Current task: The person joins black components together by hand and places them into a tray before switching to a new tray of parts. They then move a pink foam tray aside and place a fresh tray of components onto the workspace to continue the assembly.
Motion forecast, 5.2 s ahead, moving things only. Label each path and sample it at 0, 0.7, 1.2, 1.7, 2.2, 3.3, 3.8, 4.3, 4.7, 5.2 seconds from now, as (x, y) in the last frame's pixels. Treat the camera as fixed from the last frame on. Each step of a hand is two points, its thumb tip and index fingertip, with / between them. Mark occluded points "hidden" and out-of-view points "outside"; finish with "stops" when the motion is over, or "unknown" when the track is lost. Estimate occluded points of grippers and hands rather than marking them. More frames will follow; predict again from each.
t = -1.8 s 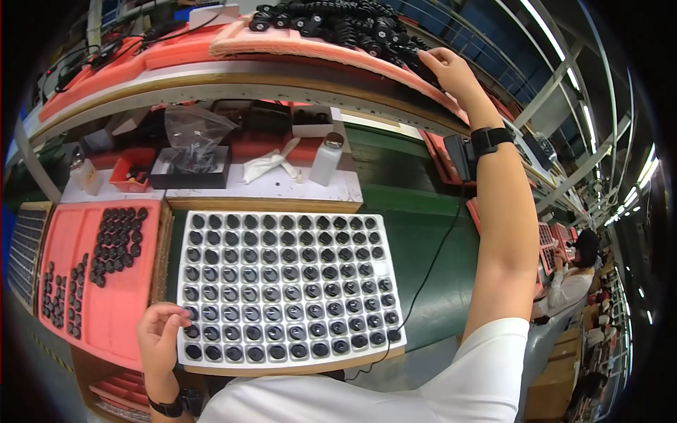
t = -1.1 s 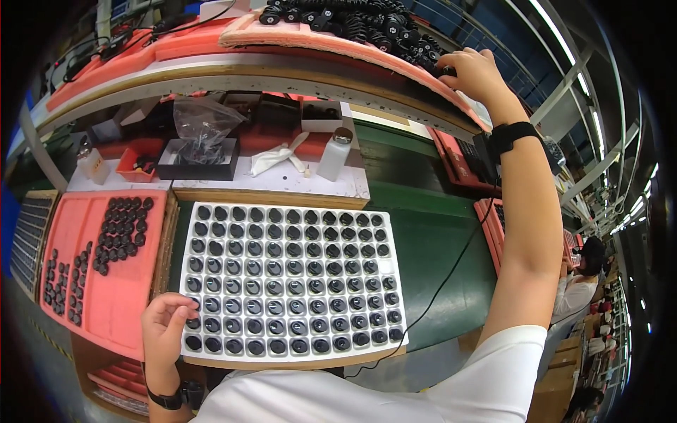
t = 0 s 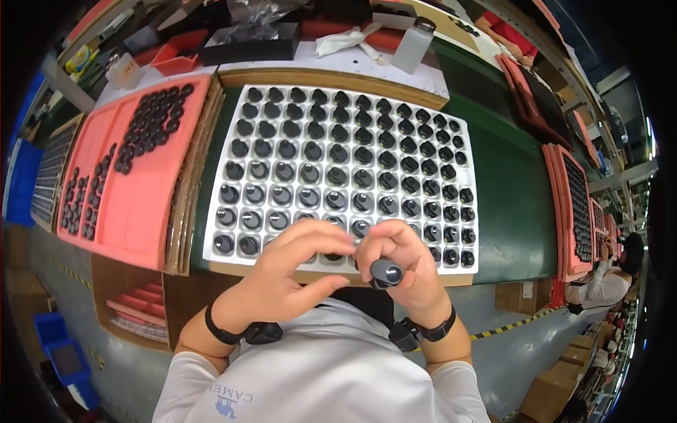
stack of black oval caps: (386, 273) (350, 248) (338, 259) (332, 289) (326, 333) (320, 300) (325, 245) (270, 232) (321, 249) (291, 265)
round black component: (461, 158) (461, 158) (461, 158) (461, 158) (461, 158) (461, 158) (461, 158) (463, 161) (397, 242) (337, 268)
black oval cap with logo: hidden hidden hidden hidden (351, 325) (337, 297) (428, 199) (414, 214) (401, 229) (364, 258)
left hand: (337, 279)/(348, 248) (330, 252)/(336, 229) (345, 272)/(335, 249) (342, 307)/(338, 289) (329, 357)/(334, 322) (338, 320)/(334, 294) (347, 269)/(348, 275) (297, 247)/(302, 239) (350, 252)/(350, 220) (333, 285)/(328, 251)
right hand: (416, 278)/(371, 224) (355, 267)/(367, 211) (352, 270)/(349, 237) (352, 298)/(350, 264) (341, 347)/(343, 312) (337, 309)/(336, 282) (430, 210)/(426, 195) (467, 156)/(469, 151) (400, 235)/(396, 222) (381, 247)/(352, 239)

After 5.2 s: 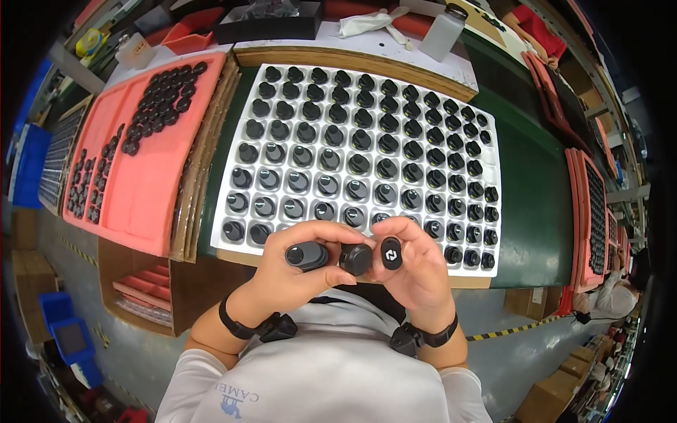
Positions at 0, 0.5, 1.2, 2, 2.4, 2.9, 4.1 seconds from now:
stack of black oval caps: (308, 256) (321, 273) (317, 263) (334, 239) (329, 223) (329, 217) (369, 234)
round black component: (355, 259) (360, 257) (362, 252) (364, 231) (361, 226) (476, 177) (494, 173)
black oval cap with logo: (391, 253) (375, 252) (399, 252) (372, 229) (378, 227) (477, 176) (494, 172)
left hand: (355, 282)/(351, 242) (360, 273)/(364, 242) (360, 272)/(365, 238) (385, 249)/(378, 211) (381, 246)/(365, 198) (366, 224)/(369, 215) (397, 253)/(402, 242)
right hand: (411, 242)/(379, 231) (377, 266)/(383, 230) (393, 251)/(386, 223) (393, 231)/(399, 196) (392, 238)/(398, 209) (487, 187)/(490, 174) (427, 234)/(418, 214)

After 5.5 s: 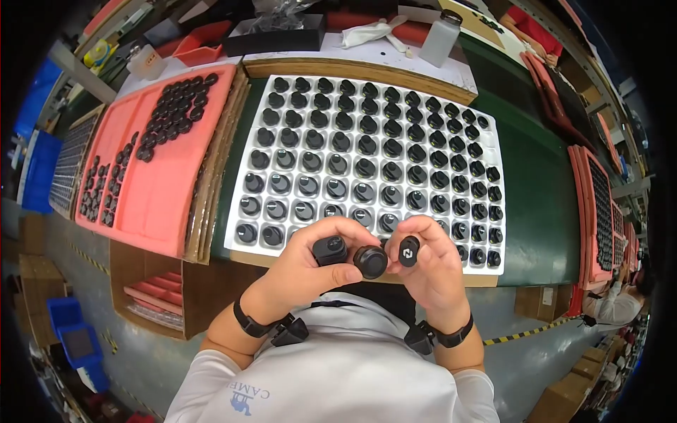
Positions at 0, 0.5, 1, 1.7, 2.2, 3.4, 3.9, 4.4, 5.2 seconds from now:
stack of black oval caps: (329, 251) (325, 259) (328, 259) (330, 276) (327, 276) (326, 259) (340, 232) (351, 221) (352, 248)
round black component: (370, 261) (360, 264) (364, 266) (368, 267) (367, 266) (365, 260) (482, 163) (492, 146) (491, 147)
black oval cap with logo: (408, 251) (424, 266) (418, 266) (385, 266) (407, 263) (378, 261) (486, 161) (493, 144) (491, 147)
left hand: (367, 275)/(377, 242) (368, 292)/(370, 250) (368, 287)/(373, 248) (372, 287)/(371, 249) (368, 287)/(369, 250) (365, 279)/(364, 238) (363, 236)/(375, 224) (370, 227)/(385, 210) (371, 260)/(383, 240)
right hand: (427, 250)/(403, 235) (447, 270)/(426, 244) (442, 264)/(416, 242) (398, 276)/(395, 242) (411, 262)/(403, 241) (376, 273)/(384, 247) (490, 169)/(494, 157) (497, 148)/(502, 139) (394, 234)/(389, 212)

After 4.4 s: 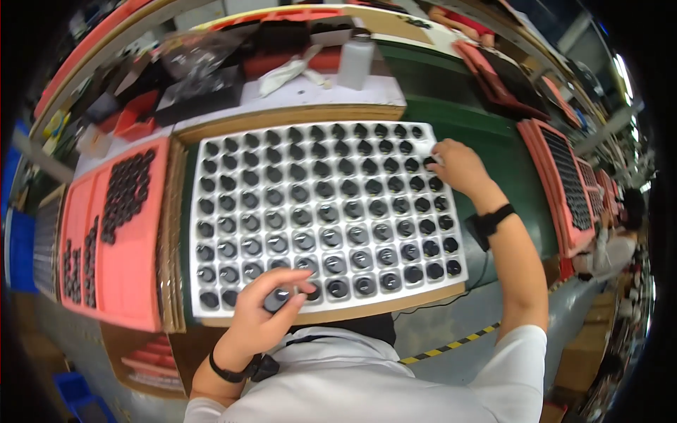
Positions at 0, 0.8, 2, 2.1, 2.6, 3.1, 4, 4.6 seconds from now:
stack of black oval caps: (278, 298) (287, 319) (278, 297) (273, 306) (258, 314) (251, 314) (256, 322) (255, 322)
round black component: (418, 132) (418, 132) (311, 286) (305, 296) (296, 301) (286, 307) (289, 307) (293, 310)
black oval cap with logo: hidden (303, 299) (319, 275) (320, 277) (324, 285) (328, 295) (294, 307) (298, 315)
left hand: (299, 298)/(308, 281) (307, 326)/(314, 307) (308, 297)/(302, 266) (310, 308)/(303, 277) (294, 320)/(286, 290) (260, 325)/(287, 295) (298, 325)/(280, 295) (297, 331)/(281, 298)
right hand: (433, 167)/(437, 155) (317, 306)/(306, 288) (332, 282)/(324, 263) (312, 297)/(306, 280) (300, 320)/(293, 302) (336, 304)/(314, 280) (304, 308)/(299, 291) (312, 306)/(304, 293)

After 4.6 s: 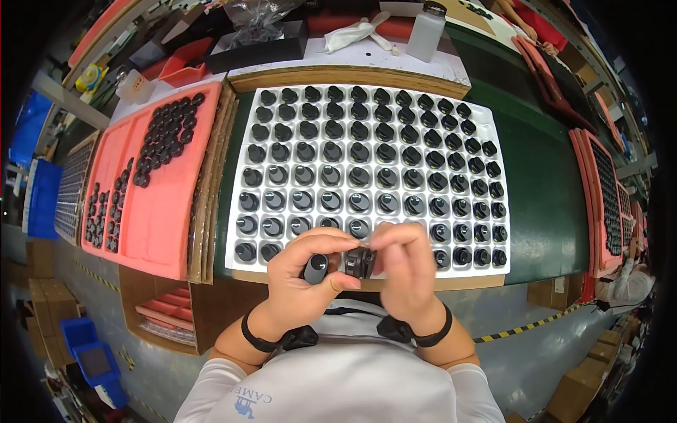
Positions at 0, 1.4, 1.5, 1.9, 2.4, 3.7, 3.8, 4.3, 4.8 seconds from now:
stack of black oval caps: (315, 269) (308, 267) (310, 267) (305, 256) (290, 261) (175, 286) (165, 288) (155, 288) (189, 282)
round black component: (355, 262) (348, 262) (349, 259) (439, 176) (482, 130) hidden hidden hidden hidden
round black component: hidden hidden hidden hidden hidden hidden (149, 173) (139, 202) (203, 269)
black oval cap with logo: (369, 263) (364, 261) (362, 259) (442, 175) (482, 130) hidden hidden hidden hidden
black oval cap with logo: hidden hidden hidden hidden hidden (159, 188) (149, 174) (138, 196) (208, 267)
left hand: (362, 284)/(351, 244) (354, 283)/(343, 242) (355, 279)/(346, 240) (343, 259)/(339, 236) (322, 257)/(318, 240) (181, 280)/(179, 268) (171, 281)/(171, 273) (156, 280)/(158, 268) (206, 288)/(201, 254)
right hand: (387, 255)/(380, 240) (353, 281)/(359, 252) (356, 276)/(360, 248) (457, 182)/(458, 165) (483, 132)/(489, 127) (160, 191)/(164, 183) (151, 176)/(152, 166) (144, 199)/(137, 189) (223, 269)/(202, 257)

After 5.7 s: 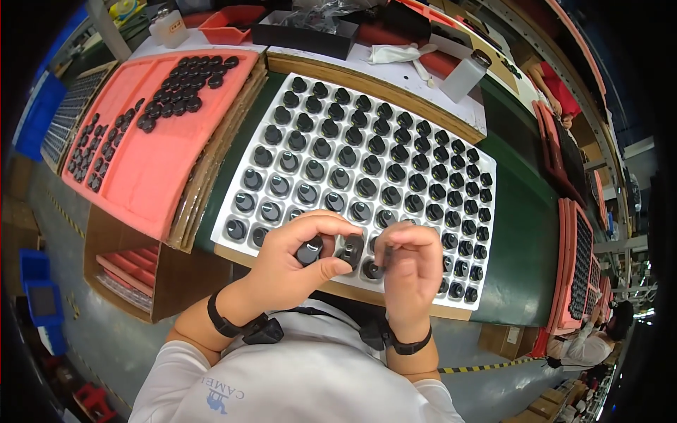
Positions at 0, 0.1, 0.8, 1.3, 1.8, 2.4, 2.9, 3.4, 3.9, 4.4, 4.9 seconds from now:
stack of black oval caps: (309, 251) (311, 255) (307, 263) (302, 261) (294, 259) (278, 238) (163, 199) (137, 157) (174, 161) stops
round black component: (352, 250) (356, 249) (358, 260) (355, 258) (350, 258) (437, 210) (485, 163) (486, 169) (486, 176) stops
black oval cap with logo: (383, 255) (369, 250) (374, 260) (375, 262) (364, 259) (443, 211) (486, 162) (486, 169) (486, 175) stops
white tray of black components: (374, 188) (374, 188) (374, 188) (374, 188) (374, 188) (374, 188) (374, 188) (374, 188) (373, 190) (385, 189) (395, 186)
left hand: (353, 274)/(353, 234) (356, 274)/(354, 234) (350, 281)/(352, 240) (343, 284)/(345, 241) (327, 282)/(330, 237) (312, 245)/(321, 216) (188, 187)/(185, 175) (143, 184)/(136, 157) (236, 211)/(230, 179) (261, 206)/(267, 186) (274, 231)/(274, 200)
right hand: (411, 260)/(393, 235) (387, 260)/(383, 235) (378, 258)/(374, 236) (377, 269)/(373, 235) (330, 273)/(349, 242) (455, 213)/(461, 195) (487, 159)/(491, 155) (493, 168)/(494, 160) (499, 264)/(498, 258) (502, 295)/(504, 284) (504, 310)/(508, 299)

